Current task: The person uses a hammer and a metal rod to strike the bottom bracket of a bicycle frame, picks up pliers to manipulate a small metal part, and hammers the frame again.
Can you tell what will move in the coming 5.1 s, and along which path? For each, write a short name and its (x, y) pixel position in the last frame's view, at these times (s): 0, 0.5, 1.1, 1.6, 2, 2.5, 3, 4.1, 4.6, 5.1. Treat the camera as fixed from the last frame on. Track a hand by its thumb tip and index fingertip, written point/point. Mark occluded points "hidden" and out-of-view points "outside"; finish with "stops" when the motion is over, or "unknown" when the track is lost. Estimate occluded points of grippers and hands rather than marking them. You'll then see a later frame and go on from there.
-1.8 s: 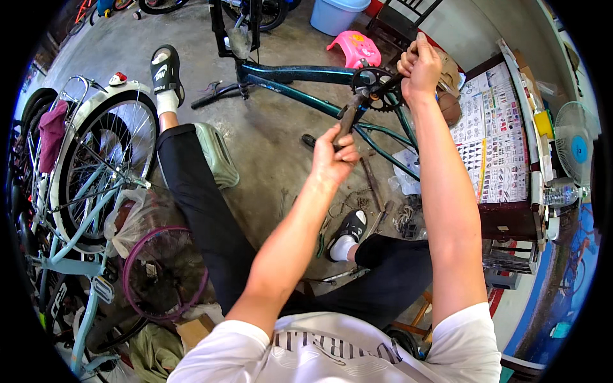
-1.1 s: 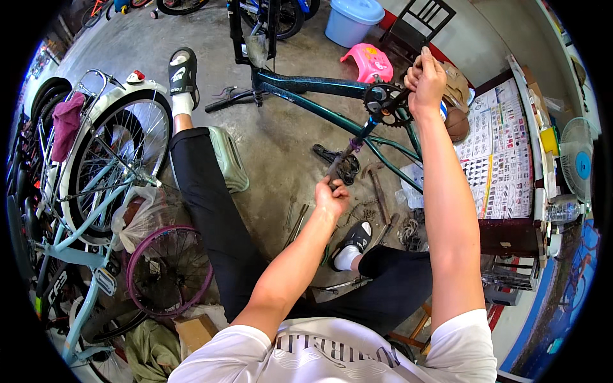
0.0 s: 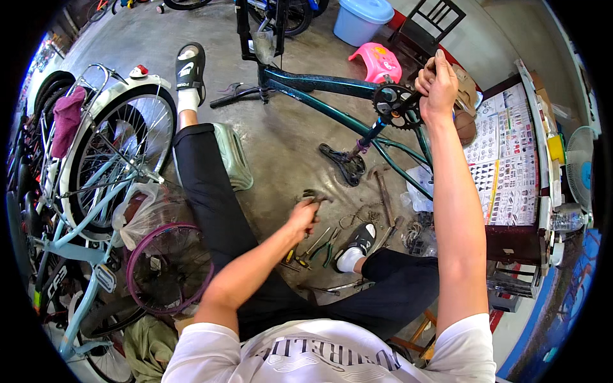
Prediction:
claw hammer with wooden handle: (310, 201) (297, 190) (296, 189) (296, 187) (285, 197) (273, 209) (276, 208) (267, 225) (270, 225) (266, 220)
teal bicycle frame with crank: (335, 101) (341, 101) (341, 103) (343, 106) (371, 120) stops
left hand: (319, 204)/(318, 199) (300, 195)/(299, 191) (298, 194)/(297, 191) (301, 194)/(297, 188) (280, 211)/(279, 205) (270, 216)/(265, 213) (276, 220)/(270, 219) (263, 242)/(255, 238) (269, 237)/(265, 236) (255, 232)/(249, 230)
right hand: (440, 52)/(431, 66) (434, 50)/(425, 44) (434, 49)/(426, 39) (439, 66)/(444, 54) (397, 198)/(397, 187) (387, 206)/(386, 192) (386, 211)/(387, 197) (398, 213)/(398, 202) (398, 219)/(400, 206) (470, 272)/(467, 269)

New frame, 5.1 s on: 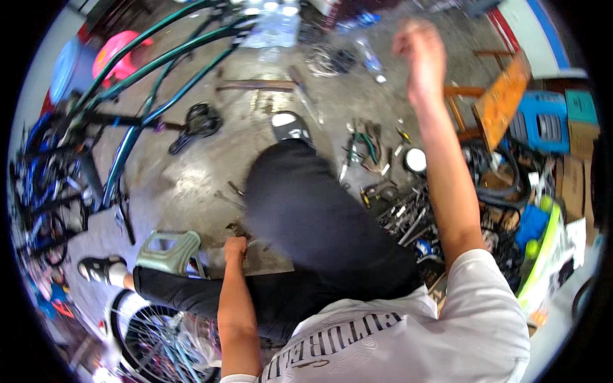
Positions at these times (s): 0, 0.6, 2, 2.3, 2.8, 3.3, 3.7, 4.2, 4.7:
short thin metal rod: hidden hidden hidden hidden hidden (387, 231) (410, 210) (422, 224) (439, 207)
left hand: (243, 247)/(241, 250) (243, 298)/(246, 300) (239, 302)/(240, 304) (239, 300)/(240, 302) (239, 305)/(239, 306) (246, 310)/(247, 311) (255, 273)/(254, 275) (262, 242)/(260, 243) (263, 233)/(261, 235)
right hand: (409, 26)/(401, 28) (370, 256)/(371, 251) (396, 259)/(394, 245) (396, 256)/(396, 246) (376, 238)/(380, 235) (383, 234)/(386, 225) (415, 208)/(409, 202) (421, 228)/(421, 222) (455, 199)/(445, 205)

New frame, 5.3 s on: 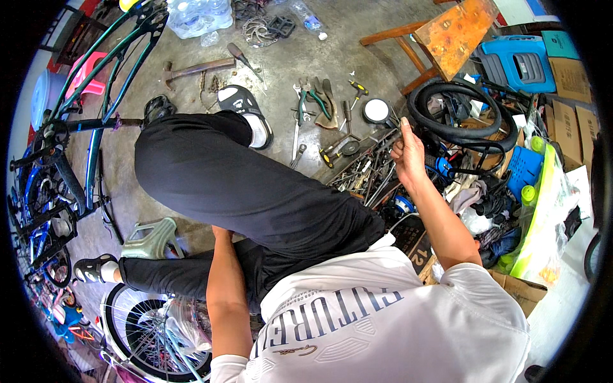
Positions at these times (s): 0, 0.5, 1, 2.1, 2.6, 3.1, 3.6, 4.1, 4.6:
claw hammer with wooden handle: hidden hidden hidden hidden hidden hidden hidden (164, 216) (128, 203)
large green-handled pliers: (308, 98) (308, 98) (308, 98) (308, 98) (308, 98) (308, 98) (308, 98) (310, 43) (70, 183)
short thin metal rod: (397, 126) (381, 143) hidden hidden hidden (312, 120) (291, 107) (317, 23) (96, 173)
left hand: (231, 206)/(229, 208) (232, 207)/(230, 209) (229, 216)/(227, 218) (231, 234)/(228, 235) (236, 238)/(234, 240) (239, 227)/(237, 230) (235, 217)/(233, 220) (178, 207)/(184, 211) (127, 197)/(130, 173)
right hand: (404, 120)/(407, 140) (384, 148)/(389, 159) (375, 190)/(372, 191) (356, 192)/(356, 186) (313, 122)/(315, 112) (312, 123)/(310, 127) (299, 115)/(302, 110) (320, 36)/(319, 38) (75, 147)/(81, 147)

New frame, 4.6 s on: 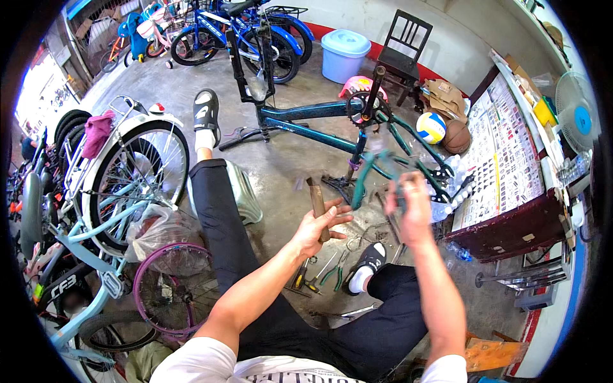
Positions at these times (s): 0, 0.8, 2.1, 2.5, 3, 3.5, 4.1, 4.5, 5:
claw hammer with wooden handle: (317, 201) (277, 192) (315, 202) (312, 203) (314, 204) (310, 208) (299, 196) (309, 190) (289, 174)
large green-handled pliers: (375, 172) (300, 192) (333, 209) (331, 211) (332, 212) (329, 214) (324, 200) (338, 196) (344, 177)
short thin metal rod: (380, 200) (335, 155) (336, 175) (335, 178) (336, 177) (340, 186) (317, 163) (337, 163) (334, 148)
left hand: (333, 208)/(338, 200) (302, 211)/(307, 196) (334, 228)/(334, 222) (330, 229)/(329, 223) (333, 231)/(331, 223) (328, 232)/(327, 224) (321, 209)/(327, 201) (328, 219)/(347, 199) (316, 185)/(307, 168)
right hand: (404, 185)/(399, 186) (344, 166)/(343, 171) (350, 185)/(352, 181) (347, 186)/(351, 181) (346, 189)/(352, 182) (346, 192)/(351, 185) (340, 218)/(331, 213) (349, 226)/(311, 229) (336, 204)/(331, 197)

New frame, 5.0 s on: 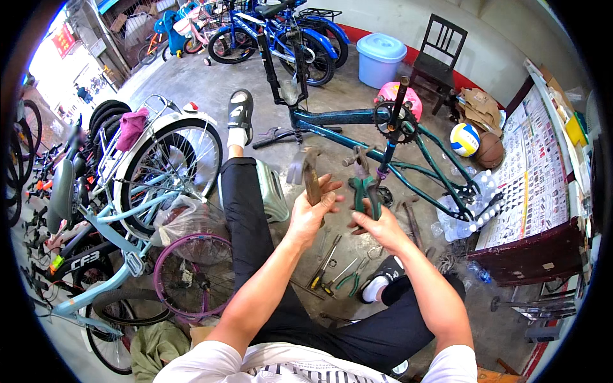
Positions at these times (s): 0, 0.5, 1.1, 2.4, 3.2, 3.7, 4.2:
claw hammer with wooden handle: (311, 179) (305, 164) (332, 195) (293, 221) (340, 202) (349, 194) (354, 176)
large green-handled pliers: (365, 187) (357, 190) (391, 163) (400, 159) (403, 153) stops
short thin metal rod: (358, 156) (346, 163) (376, 137) (387, 136) stops
left hand: (335, 192)/(331, 175) (333, 175)/(329, 173) (351, 202)/(349, 206) (327, 194)/(333, 200) (358, 202)/(352, 213) (370, 187)/(362, 201) (376, 169)/(370, 181)
right hand: (355, 213)/(352, 205) (357, 214)/(362, 213) (396, 176)/(401, 184) (405, 173)/(407, 181) (405, 166)/(409, 174) (409, 166)/(412, 173) (411, 167)/(412, 173)

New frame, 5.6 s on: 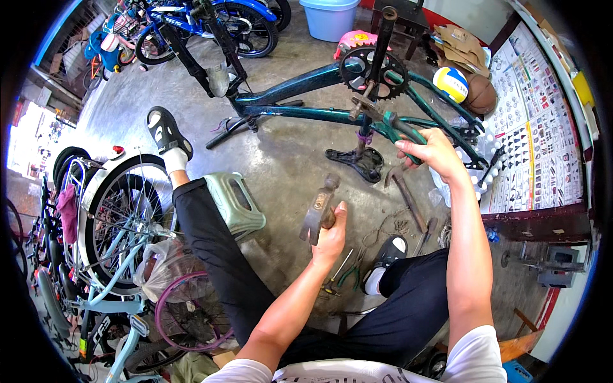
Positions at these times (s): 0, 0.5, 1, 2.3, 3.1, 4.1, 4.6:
claw hammer with wooden handle: (321, 210) (330, 203) (324, 169) (332, 199) (318, 185) (316, 247) (291, 252)
teal bicycle frame with crank: (335, 100) (335, 100) (335, 100) (335, 100) (335, 100) (332, 68) (328, 75)
large green-handled pliers: (389, 124) (388, 121) (395, 122) (386, 102) (386, 115) (419, 29) (415, 61)
short thin metal rod: (362, 100) (360, 99) (370, 97) (360, 76) (357, 100) (414, 4) (406, 32)
left hand: (341, 206)/(335, 221) (350, 199)/(343, 212) (337, 176)/(334, 192) (350, 197)/(344, 209) (339, 179)/(333, 195) (324, 252)/(320, 258) (301, 257)/(299, 264)
right hand: (399, 145)/(403, 150) (399, 140)/(403, 144) (405, 138)/(408, 145) (395, 119)/(395, 124) (395, 133)/(397, 135) (416, 52)/(412, 46) (413, 81)/(414, 67)

